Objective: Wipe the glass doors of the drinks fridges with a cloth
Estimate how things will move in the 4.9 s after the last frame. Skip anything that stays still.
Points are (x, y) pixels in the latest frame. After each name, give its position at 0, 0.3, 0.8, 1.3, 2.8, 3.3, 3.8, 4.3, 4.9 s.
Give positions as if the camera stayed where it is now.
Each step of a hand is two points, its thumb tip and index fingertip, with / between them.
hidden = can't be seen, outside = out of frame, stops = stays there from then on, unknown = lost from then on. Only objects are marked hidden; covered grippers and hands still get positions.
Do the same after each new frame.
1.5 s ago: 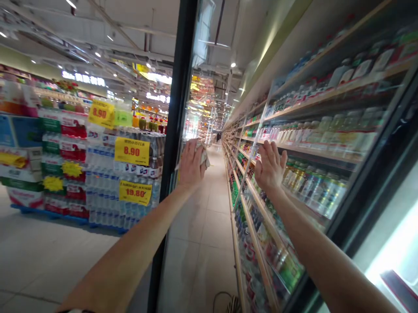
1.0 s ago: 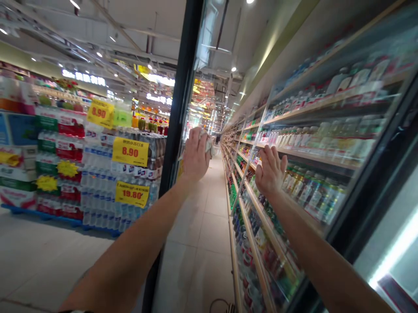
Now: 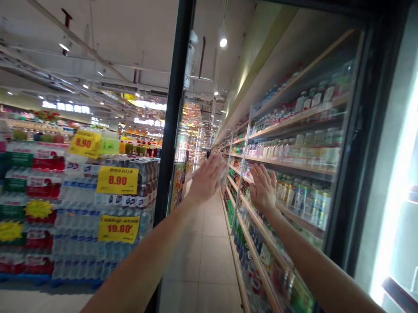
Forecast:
small grey-white cloth: (216, 170) (218, 177) (211, 169) (202, 158) (244, 182) (229, 204) (266, 197) (242, 203) (266, 201)
left hand: (220, 179)/(225, 165) (221, 185)/(227, 170) (216, 175)/(220, 160) (208, 163)/(208, 146) (199, 191)/(197, 173) (204, 195)/(205, 179) (232, 208)/(233, 193) stops
right hand: (252, 183)/(249, 169) (252, 183)/(249, 168) (252, 183)/(250, 168) (252, 183)/(250, 168) (242, 189)/(243, 183) (233, 213)/(230, 201) (264, 208)/(265, 195) (250, 211)/(247, 198) (264, 210)/(266, 198)

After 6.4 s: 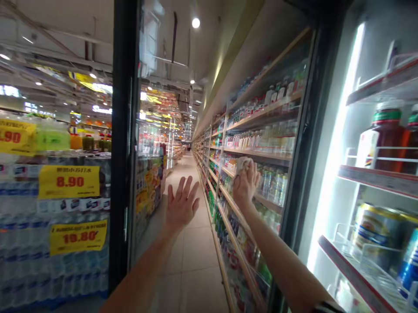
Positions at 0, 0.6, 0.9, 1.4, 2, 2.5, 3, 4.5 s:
small grey-white cloth: (244, 168) (229, 169) (283, 161) (258, 159) (272, 144) (230, 142) (264, 120) (221, 131)
left hand: (198, 197)/(199, 182) (198, 195)/(199, 181) (198, 196)/(199, 182) (198, 196)/(199, 182) (198, 197)/(198, 182) (198, 198)/(198, 184) (180, 149)/(176, 130) (179, 151)/(177, 134)
right hand: (239, 178)/(241, 165) (231, 178)/(228, 166) (273, 164)/(276, 155) (253, 167)/(254, 155) (263, 151)/(265, 140) (231, 149)/(226, 136) (256, 128)/(259, 117) (224, 142)/(219, 129)

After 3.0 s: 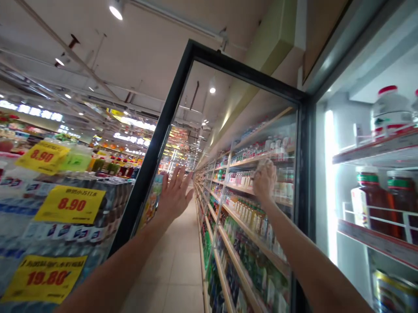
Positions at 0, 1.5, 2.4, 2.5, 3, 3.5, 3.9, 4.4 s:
small grey-white cloth: (265, 169) (229, 174) (278, 186) (260, 181) (264, 178) (278, 181) (249, 181) (221, 189)
right hand: (258, 175)/(262, 165) (231, 184)/(227, 172) (272, 187)/(277, 176) (258, 188)/(260, 176) (260, 184)/(264, 173) (267, 183)/(269, 173) (245, 192)/(242, 181) (224, 199)/(219, 187)

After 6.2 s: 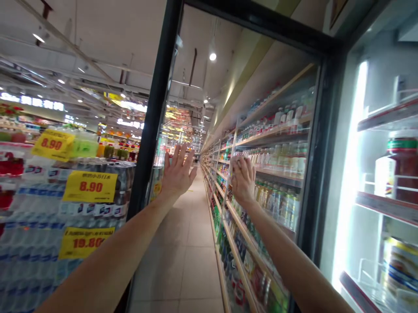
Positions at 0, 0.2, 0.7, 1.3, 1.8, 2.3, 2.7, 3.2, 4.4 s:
small grey-white cloth: (238, 164) (266, 165) (235, 164) (227, 166) (229, 135) (234, 121) (166, 165) (180, 138) (224, 180)
left hand: (196, 167)/(194, 151) (195, 167)/(194, 151) (195, 167)/(194, 151) (196, 170)/(203, 157) (173, 151)/(176, 134) (164, 148)/(160, 129) (157, 153)/(153, 133) (146, 156)/(147, 138) (178, 186)/(176, 166)
right hand: (239, 174)/(238, 160) (261, 174)/(263, 162) (234, 175)/(231, 162) (228, 175)/(224, 162) (220, 146)/(222, 130) (224, 128)/(226, 112) (167, 174)/(153, 165) (185, 151)/(174, 138) (224, 189)/(220, 175)

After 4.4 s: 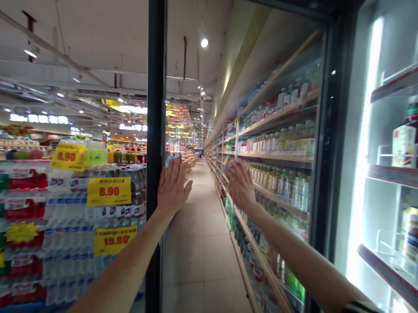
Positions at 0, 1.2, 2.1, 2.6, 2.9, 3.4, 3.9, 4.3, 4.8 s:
small grey-white cloth: (233, 170) (264, 182) (283, 172) (304, 179) (255, 184) (248, 179) (262, 177) (300, 175) (291, 174)
left hand: (190, 181)/(186, 162) (227, 191)/(226, 173) stops
right hand: (235, 179)/(229, 166) (262, 192)/(259, 178) (275, 181)/(278, 166) (291, 183)/(296, 170) (254, 194)/(252, 181) (248, 190)/(245, 176) (257, 188)/(257, 174) (288, 180)/(294, 167) (282, 182)/(284, 169)

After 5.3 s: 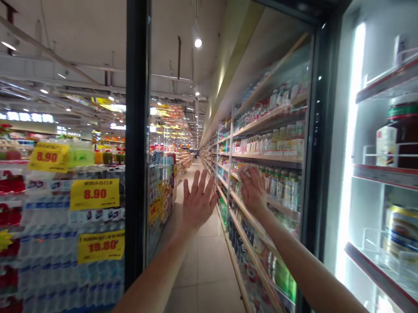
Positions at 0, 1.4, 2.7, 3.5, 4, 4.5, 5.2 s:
small grey-white cloth: (247, 176) (181, 195) (238, 183) (234, 200) (249, 193) (259, 190) (247, 182)
left hand: (216, 192)/(214, 176) (169, 198)/(168, 179) (203, 209)/(206, 193) (203, 209)/(207, 192) (203, 208)/(206, 192) (205, 207)/(208, 191) (224, 203)/(225, 185)
right hand: (244, 185)/(240, 171) (179, 211)/(169, 201) (233, 199)/(228, 187) (235, 210)/(229, 198) (248, 203)/(243, 192) (256, 198)/(255, 185) (250, 192)/(246, 180)

